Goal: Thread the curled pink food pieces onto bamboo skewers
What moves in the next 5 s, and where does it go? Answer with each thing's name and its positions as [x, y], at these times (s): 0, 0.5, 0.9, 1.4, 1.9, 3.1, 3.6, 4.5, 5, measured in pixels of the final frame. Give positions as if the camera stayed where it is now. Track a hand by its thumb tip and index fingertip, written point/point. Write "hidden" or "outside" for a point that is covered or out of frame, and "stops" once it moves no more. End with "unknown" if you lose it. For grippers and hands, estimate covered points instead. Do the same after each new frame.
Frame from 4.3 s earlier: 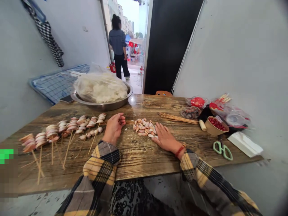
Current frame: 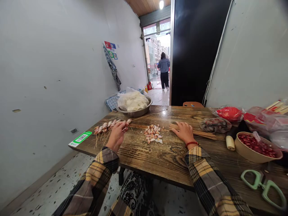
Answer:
single bamboo skewer: hidden hidden [157, 123] [163, 127] [162, 128] [163, 128] [163, 129] [161, 127] [161, 125]
pale pink curled food piece: hidden hidden hidden hidden hidden [164, 128] [162, 128] [160, 126] [159, 123]
left hand: [127, 123]/[125, 124] [126, 127]/[125, 129] [149, 123]/[149, 126] [152, 122]/[154, 123] [152, 126]/[153, 128] [156, 122]/[155, 124] [161, 127]/[162, 129] [161, 124]/[160, 129] [161, 124]/[160, 127]
right hand: [174, 128]/[176, 123] [190, 119]/[190, 115] [163, 128]/[161, 123] [167, 129]/[165, 127] [166, 130]/[164, 129] [164, 131]/[165, 132] [162, 131]/[163, 132] [160, 129]/[160, 126] [161, 128]/[161, 123]

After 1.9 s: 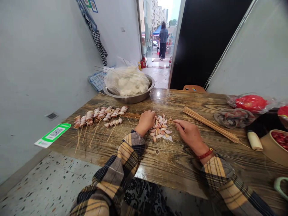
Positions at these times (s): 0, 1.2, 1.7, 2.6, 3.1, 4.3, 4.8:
pale pink curled food piece: hidden [174, 121] [173, 123] [171, 121] [169, 115] [165, 114] [165, 114]
left hand: [155, 117]/[155, 118] [163, 114]/[161, 117] [175, 123]/[172, 124] [174, 119]/[171, 125] [173, 119]/[170, 122] [167, 114]/[168, 115] [166, 115]/[166, 114]
right hand: [177, 125]/[173, 122] [173, 125]/[173, 126] [173, 126]/[172, 126] [172, 124]/[170, 120] [172, 123]/[171, 115] [175, 126]/[169, 119] [176, 126]/[169, 118]

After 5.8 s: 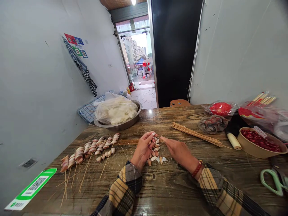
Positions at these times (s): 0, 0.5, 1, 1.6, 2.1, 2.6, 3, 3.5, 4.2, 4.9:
single bamboo skewer: [159, 137] [163, 136] hidden hidden hidden hidden hidden [180, 158] [176, 158] [156, 139]
pale pink curled food piece: [154, 134] [131, 150] [125, 169] [125, 183] [126, 199] [129, 205] [129, 182] [125, 174] [127, 176] [142, 145]
left hand: [154, 134]/[154, 133] [132, 153]/[131, 149] [128, 170]/[127, 167] [127, 184]/[128, 181] [130, 201]/[131, 196] [131, 203]/[132, 201] [130, 183]/[134, 178] [123, 178]/[127, 172] [127, 177]/[130, 172] [144, 145]/[143, 145]
right hand: [168, 144]/[160, 137] [171, 141]/[165, 137] [171, 143]/[167, 142] [177, 154]/[174, 151] [181, 163]/[178, 158] [184, 167]/[181, 160] [187, 166]/[183, 159] [183, 165]/[183, 157] [181, 166]/[179, 157] [161, 143]/[156, 138]

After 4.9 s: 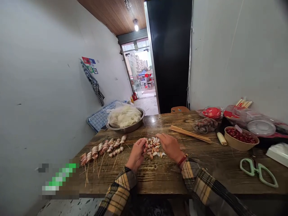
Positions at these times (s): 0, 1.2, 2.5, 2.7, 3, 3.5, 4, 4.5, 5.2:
pale pink curled food piece: [146, 140] [155, 137] [156, 140] [155, 139] [154, 137] [152, 135] [152, 135] stops
left hand: [147, 140]/[146, 141] [158, 137]/[159, 140] [158, 139]/[158, 147] [157, 138]/[158, 146] [155, 137]/[157, 141] [152, 135]/[156, 135] [153, 135]/[156, 135] stops

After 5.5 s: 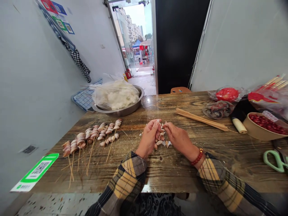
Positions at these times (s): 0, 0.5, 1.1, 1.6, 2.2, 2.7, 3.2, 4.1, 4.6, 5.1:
single bamboo skewer: [162, 124] [163, 125] [165, 125] [159, 124] [168, 117] [163, 125] [162, 124] [160, 125] [163, 125] [163, 127]
pale pink curled food piece: [158, 121] [158, 122] [162, 125] [163, 123] [171, 119] [166, 125] [164, 124] stops
pinkish tan curled food piece: hidden hidden hidden hidden hidden hidden [154, 123] [152, 124] [159, 126] [160, 128]
left hand: [159, 122]/[162, 122] [158, 121]/[161, 123] [165, 126]/[168, 129] [162, 124]/[166, 124] [153, 127]/[155, 120] [156, 123]/[157, 121] [158, 124]/[157, 122] [153, 120]/[154, 123] [161, 126]/[161, 119] [165, 128]/[163, 126]
right hand: [165, 130]/[163, 128] [167, 130]/[162, 128] [166, 130]/[162, 130] [167, 130]/[162, 129] [173, 123]/[170, 123] [168, 127]/[166, 129] [166, 128]/[165, 131] [166, 130]/[164, 132] [167, 128]/[164, 130] [163, 131]/[163, 132]

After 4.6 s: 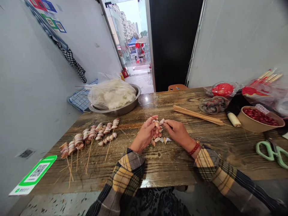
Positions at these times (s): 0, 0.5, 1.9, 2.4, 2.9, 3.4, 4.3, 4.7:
pinkish tan curled food piece: [157, 124] [157, 125] [158, 125] [156, 121] [147, 117] [147, 117] [148, 118] [149, 118]
left hand: [158, 123]/[159, 117] [163, 125]/[160, 123] [163, 129]/[166, 127] [157, 121]/[159, 122] [146, 118]/[149, 117] [147, 118]/[150, 117] [149, 119]/[151, 117] [150, 119]/[152, 118]

